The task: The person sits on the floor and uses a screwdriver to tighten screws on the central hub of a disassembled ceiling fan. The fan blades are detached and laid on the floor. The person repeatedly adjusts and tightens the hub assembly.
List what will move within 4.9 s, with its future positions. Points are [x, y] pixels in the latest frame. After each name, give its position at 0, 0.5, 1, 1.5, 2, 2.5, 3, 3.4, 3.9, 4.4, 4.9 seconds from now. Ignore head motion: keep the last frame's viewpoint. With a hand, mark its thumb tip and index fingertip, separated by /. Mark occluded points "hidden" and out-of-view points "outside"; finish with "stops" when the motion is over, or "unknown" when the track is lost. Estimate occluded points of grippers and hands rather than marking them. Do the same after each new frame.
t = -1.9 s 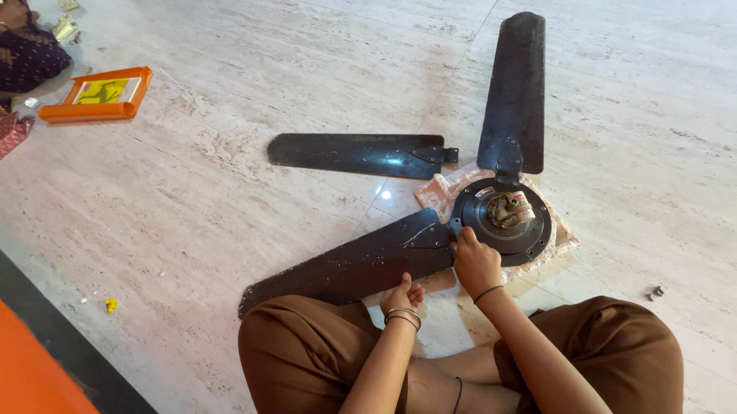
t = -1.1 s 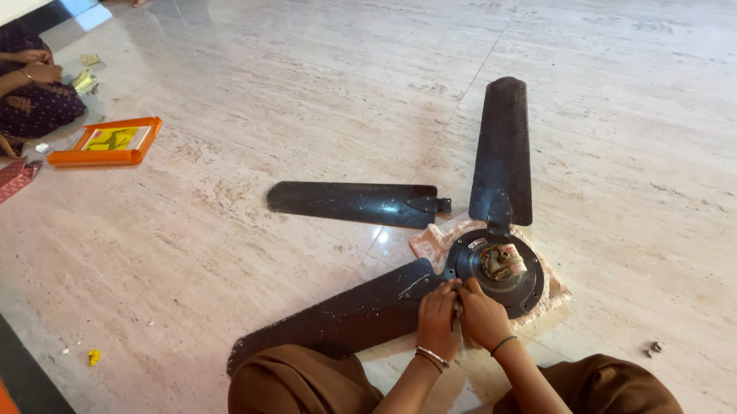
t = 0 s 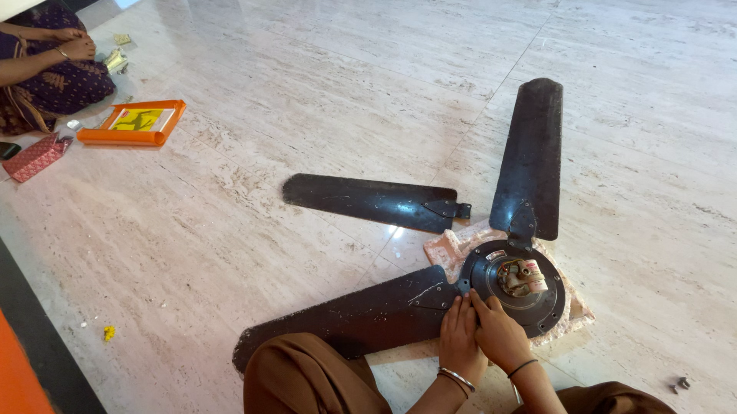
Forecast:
black-handled screwdriver: hidden [524, 342] [537, 316] [528, 297] [488, 279] [500, 280] [508, 279] [512, 281] [500, 289] [494, 293] [487, 295]
left hand: [482, 328]/[471, 299] [475, 330]/[476, 314] [502, 346]/[509, 329] [502, 333]/[501, 333] [476, 320]/[476, 314] [476, 319]/[472, 309] [466, 321]/[468, 309] [463, 323]/[465, 311] stops
right hand: [479, 320]/[472, 290] [513, 307]/[503, 280] [539, 289]/[542, 260] [524, 281]/[531, 260] [476, 303]/[476, 300] [487, 294]/[489, 287] [496, 286]/[495, 282] [496, 289]/[496, 285] [494, 298]/[489, 290] [494, 305]/[484, 295] [489, 305]/[481, 298]

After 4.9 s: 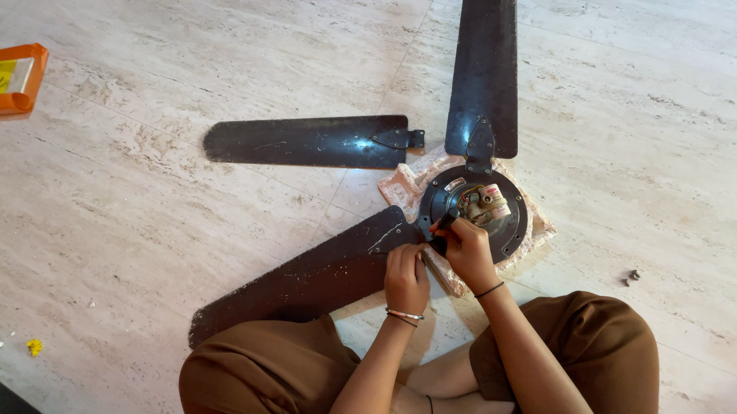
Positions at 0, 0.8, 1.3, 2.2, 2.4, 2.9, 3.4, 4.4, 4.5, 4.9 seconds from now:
left hand: [416, 255]/[419, 247] [454, 215]/[438, 207] [452, 227]/[451, 207] [453, 227]/[440, 207] [455, 219]/[438, 213] [440, 224]/[447, 208] [435, 227]/[447, 215] [451, 215]/[432, 227] [444, 218]/[435, 224] [435, 235]/[438, 234]
right hand: [447, 233]/[438, 228] [431, 238]/[436, 231] [433, 242]/[440, 239] [438, 231]/[440, 232] [435, 233]/[439, 233] [434, 236]/[435, 231] [431, 236]/[432, 229] [429, 233]/[437, 235] [429, 236]/[435, 235] [437, 239]/[437, 225]

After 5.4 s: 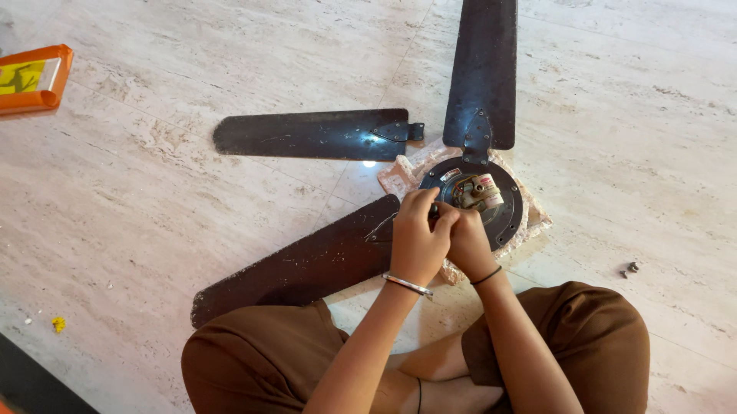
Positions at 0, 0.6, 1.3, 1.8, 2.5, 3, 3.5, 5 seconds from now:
left hand: [452, 210]/[441, 197] [471, 196]/[457, 212] [452, 198]/[435, 208] [447, 206]/[446, 203] [452, 200]/[428, 209] [450, 199]/[432, 206] [451, 202]/[434, 207] [448, 210]/[445, 210]

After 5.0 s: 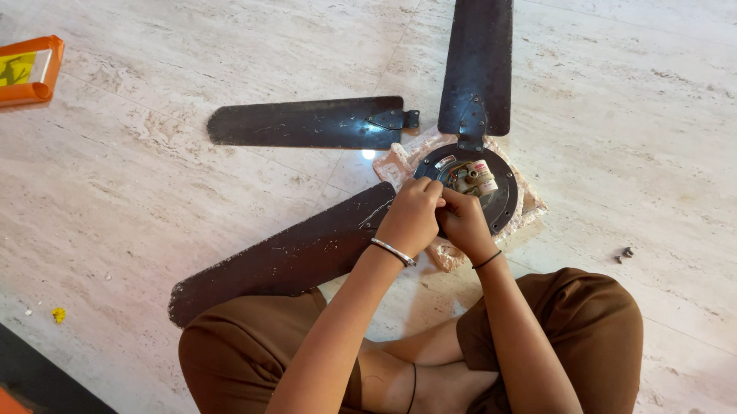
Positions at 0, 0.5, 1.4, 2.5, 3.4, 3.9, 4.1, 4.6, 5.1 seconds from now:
black-handled screwdriver: hidden hidden hidden hidden hidden hidden hidden [400, 228] [370, 291]
left hand: [439, 199]/[436, 199] [429, 203]/[431, 195] [459, 161]/[446, 193] [438, 172]/[450, 188] [439, 165]/[442, 190] [460, 174]/[453, 200] [458, 176]/[449, 202] [400, 226]/[398, 251] [349, 252]/[361, 260]
right hand: [435, 205]/[429, 201] [424, 211]/[426, 205] [429, 217]/[434, 216] [433, 206]/[434, 203] [516, 188]/[520, 182] [544, 200]/[546, 193] [527, 205]/[530, 197] [538, 200]/[547, 207] [444, 263]/[471, 270]

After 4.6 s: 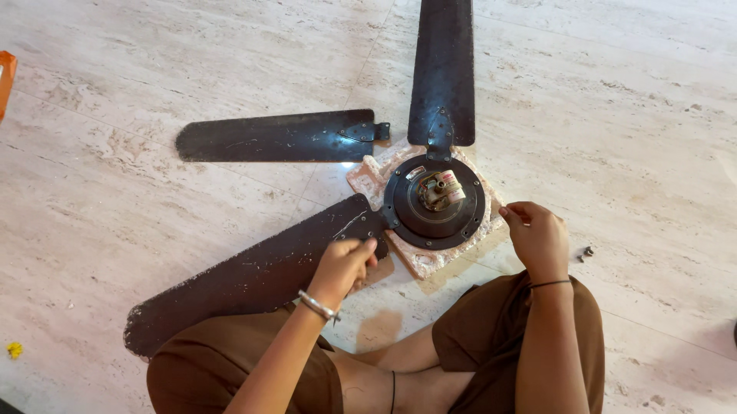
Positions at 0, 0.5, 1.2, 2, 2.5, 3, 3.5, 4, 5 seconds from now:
black-handled screwdriver: [371, 244] [345, 307] [343, 300] [349, 307] [351, 310] [353, 314] [369, 314] [370, 326] [370, 315]
small metal screw: hidden hidden hidden hidden hidden hidden [521, 205] [407, 225] hidden
left hand: [371, 241]/[369, 266] [323, 270]/[335, 277] [299, 278]/[312, 284] [312, 278]/[319, 287] [320, 284]/[320, 286] [319, 281]/[326, 289] [343, 270]/[352, 284] [349, 272]/[358, 287] [342, 268]/[348, 278]
right hand: [500, 210]/[509, 216] [416, 275]/[443, 280] [416, 267]/[438, 277] [585, 239]/[592, 246] [575, 246]/[580, 245] [579, 241]/[583, 240] [522, 205]/[525, 200] [419, 232]/[414, 220] [386, 232]/[384, 208]

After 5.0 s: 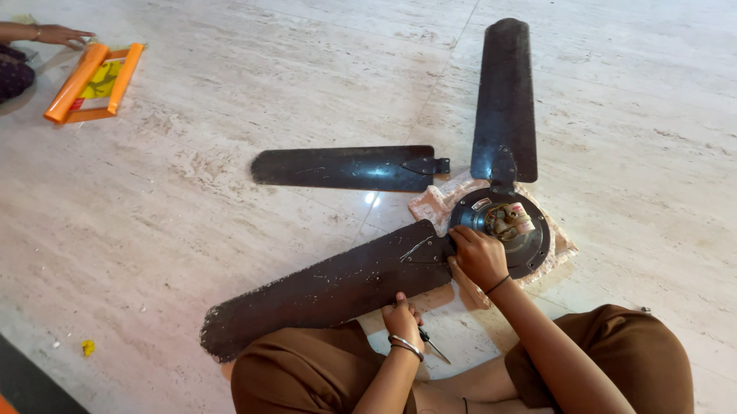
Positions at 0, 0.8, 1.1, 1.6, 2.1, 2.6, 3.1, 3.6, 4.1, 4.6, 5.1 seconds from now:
black-handled screwdriver: [427, 340] [429, 338] [435, 327] [439, 320] [431, 303] [492, 219] [480, 219] [477, 217] stops
left hand: [400, 291]/[405, 301] [413, 286]/[414, 302] [416, 281]/[417, 296] [417, 279]/[417, 294] [412, 282]/[428, 274] [435, 284]/[431, 270] [436, 283]/[436, 276] [438, 286]/[438, 280] stops
right hand: [452, 256]/[452, 233] [451, 249]/[449, 230] [452, 252]/[452, 228] [458, 253]/[460, 221] [432, 319]/[429, 285] [490, 226]/[496, 197] [474, 213]/[495, 201] [469, 210]/[492, 199] [471, 209]/[495, 200] [462, 215]/[480, 198] [467, 218]/[483, 195]

